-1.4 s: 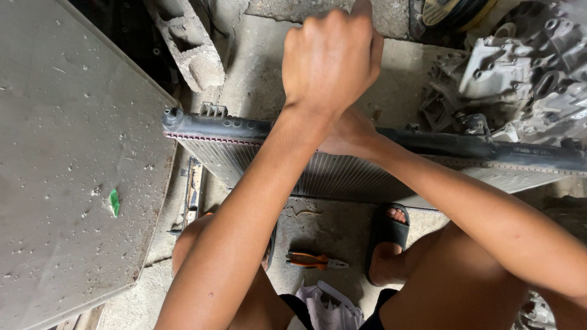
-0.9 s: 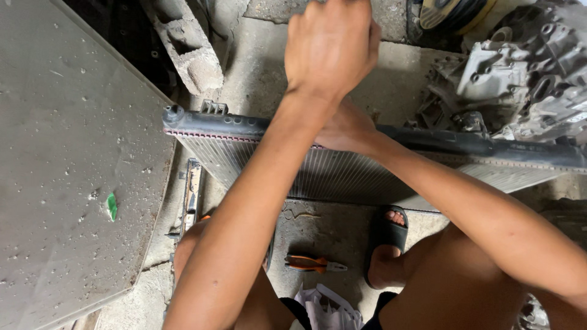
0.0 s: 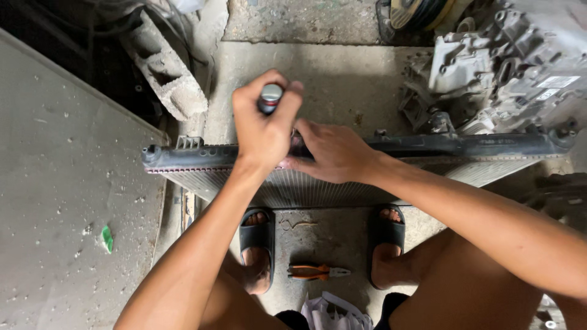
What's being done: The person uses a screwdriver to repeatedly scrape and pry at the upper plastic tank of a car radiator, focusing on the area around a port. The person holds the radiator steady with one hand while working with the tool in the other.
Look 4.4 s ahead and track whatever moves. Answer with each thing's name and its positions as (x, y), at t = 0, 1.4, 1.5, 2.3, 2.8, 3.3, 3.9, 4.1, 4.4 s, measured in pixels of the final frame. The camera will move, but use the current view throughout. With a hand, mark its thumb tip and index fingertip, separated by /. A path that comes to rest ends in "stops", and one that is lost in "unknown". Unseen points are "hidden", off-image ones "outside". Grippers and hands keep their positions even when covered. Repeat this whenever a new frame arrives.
flathead screwdriver with black and red handle: (270, 101) (272, 115) (274, 119) (289, 138) (296, 113) (299, 79) (309, 78) (357, 114) (321, 123)
left hand: (297, 84)/(288, 105) (296, 91)/(290, 123) (296, 95)/(290, 127) (312, 115)/(299, 136) (319, 94)/(306, 117) (320, 61)/(312, 82) (328, 66)/(333, 79) (376, 98)/(360, 113) (344, 102)/(326, 123)
right hand: (284, 163)/(299, 127) (301, 130)/(311, 120) (302, 131)/(309, 117) (307, 140)/(304, 125) (306, 147)/(303, 131) (299, 150)/(308, 134) (300, 146)/(306, 130) (305, 143)/(305, 130) (309, 147)/(308, 133)

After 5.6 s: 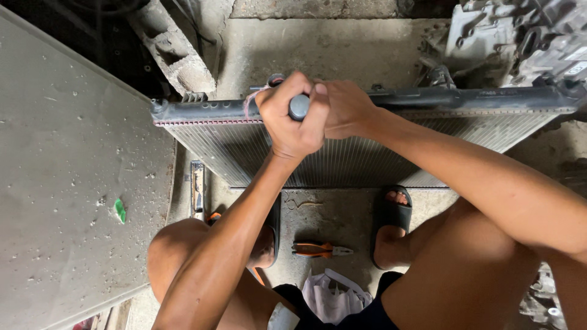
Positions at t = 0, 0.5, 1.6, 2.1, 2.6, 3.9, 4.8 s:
flathead screwdriver with black and red handle: (299, 107) (304, 67) (286, 29) (286, 15) (293, 90) (293, 33) (285, 14)
left hand: (317, 86)/(306, 104) (326, 48)/(314, 65) (305, 15)/(298, 34) outside/(304, 22) outside/(295, 9) (311, 19)/(301, 43) (304, 0)/(303, 30)
right hand: (305, 121)/(313, 104) (307, 116)/(312, 107) (292, 112)/(309, 110) (292, 105)/(307, 105) (288, 103)/(311, 110) (298, 116)/(311, 106) (293, 109)/(318, 93)

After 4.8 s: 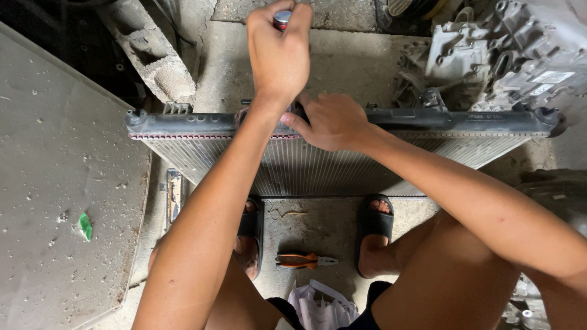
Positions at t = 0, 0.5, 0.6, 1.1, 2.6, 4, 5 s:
flathead screwdriver with black and red handle: (282, 21) (284, 14) (284, 14) (292, 95) (284, 66) (274, 86) (273, 104)
left hand: (301, 9)/(299, 38) outside/(299, 32) outside/(299, 31) (299, 1)/(294, 22) (305, 54)/(295, 70) (298, 63)/(285, 88) (295, 82)/(285, 108)
right hand: (283, 117)/(307, 102) (283, 115)/(308, 110) (282, 114)/(308, 109) (283, 112)/(307, 107) (295, 131)/(318, 124) (304, 133)/(314, 121) (297, 131)/(306, 112)

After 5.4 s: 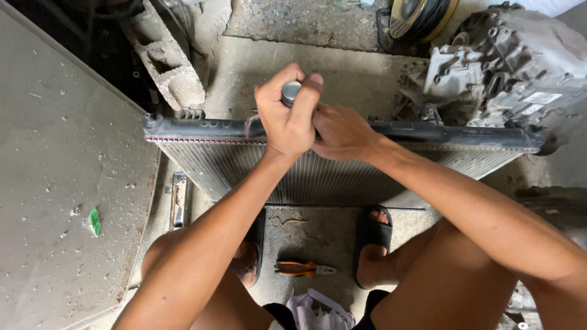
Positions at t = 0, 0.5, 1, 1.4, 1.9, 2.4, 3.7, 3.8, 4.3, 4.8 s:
flathead screwdriver with black and red handle: (291, 93) (285, 68) (289, 58) (281, 67) (304, 95) (285, 108) (290, 69) (289, 57) (288, 86) (299, 128)
left hand: (312, 77)/(300, 100) (305, 60)/(297, 78) (309, 54)/(301, 72) (307, 52)/(300, 76) (309, 66)/(318, 82) (301, 88)/(309, 96) (308, 51)/(314, 76) (304, 44)/(312, 66) (305, 66)/(312, 94) (318, 110)/(315, 120)
right hand: (304, 138)/(312, 122) (297, 135)/(306, 121) (296, 132)/(305, 123) (290, 134)/(303, 114) (295, 140)/(311, 126) (311, 144)/(322, 140) (297, 137)/(309, 131) (296, 138)/(309, 131) (304, 144)/(314, 133) (315, 148)/(321, 138)

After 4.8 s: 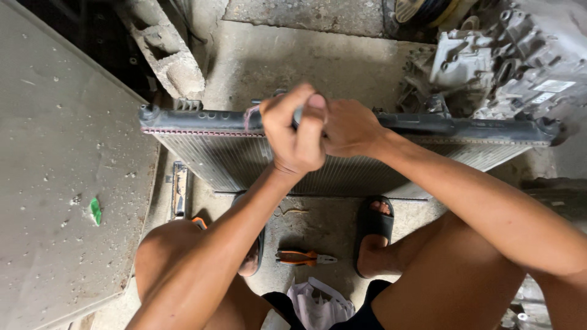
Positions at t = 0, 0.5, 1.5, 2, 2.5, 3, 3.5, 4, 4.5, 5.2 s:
flathead screwdriver with black and red handle: (299, 116) (307, 90) (292, 54) (310, 82) (312, 86) (316, 60) (319, 51) (320, 41) (322, 62) (316, 73)
left hand: (319, 98)/(316, 109) (332, 79)/(325, 91) (309, 38)/(317, 62) (330, 71)/(329, 102) (312, 53)/(315, 89) (312, 31)/(316, 67) (314, 22)/(318, 59) (315, 12)/(321, 46) (318, 30)/(323, 66) (312, 46)/(318, 80)
right hand: (316, 137)/(323, 127) (316, 131)/(323, 125) (300, 126)/(311, 122) (301, 135)/(315, 130) (298, 134)/(311, 123) (294, 124)/(304, 113) (297, 120)/(310, 116) (297, 116)/(307, 113) (300, 122)/(314, 116) (298, 127)/(314, 120)

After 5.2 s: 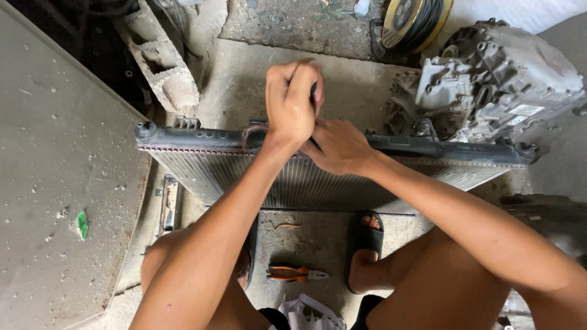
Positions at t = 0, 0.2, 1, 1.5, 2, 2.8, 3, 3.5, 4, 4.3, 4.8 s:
flathead screwdriver with black and red handle: (314, 92) (320, 84) (304, 119) (311, 89) (308, 87) (306, 87) (306, 71) (306, 100) (306, 124) (302, 106) (293, 66)
left hand: (311, 67)/(316, 99) (316, 59)/(320, 91) (311, 37)/(312, 66) (308, 63)/(312, 95) (328, 74)/(327, 104) (327, 77)/(325, 108) (323, 63)/(325, 94) (324, 35)/(324, 74) (324, 32)/(323, 71) (331, 41)/(331, 79) (313, 58)/(316, 93)
right hand: (294, 142)/(308, 136) (294, 139)/(307, 137) (296, 140)/(311, 155) (293, 149)/(303, 143) (307, 154)/(319, 153) (303, 153)/(314, 148) (295, 146)/(312, 147) (296, 135)/(313, 146) (296, 133)/(314, 146) (297, 137)/(310, 138) (287, 162)/(307, 137)

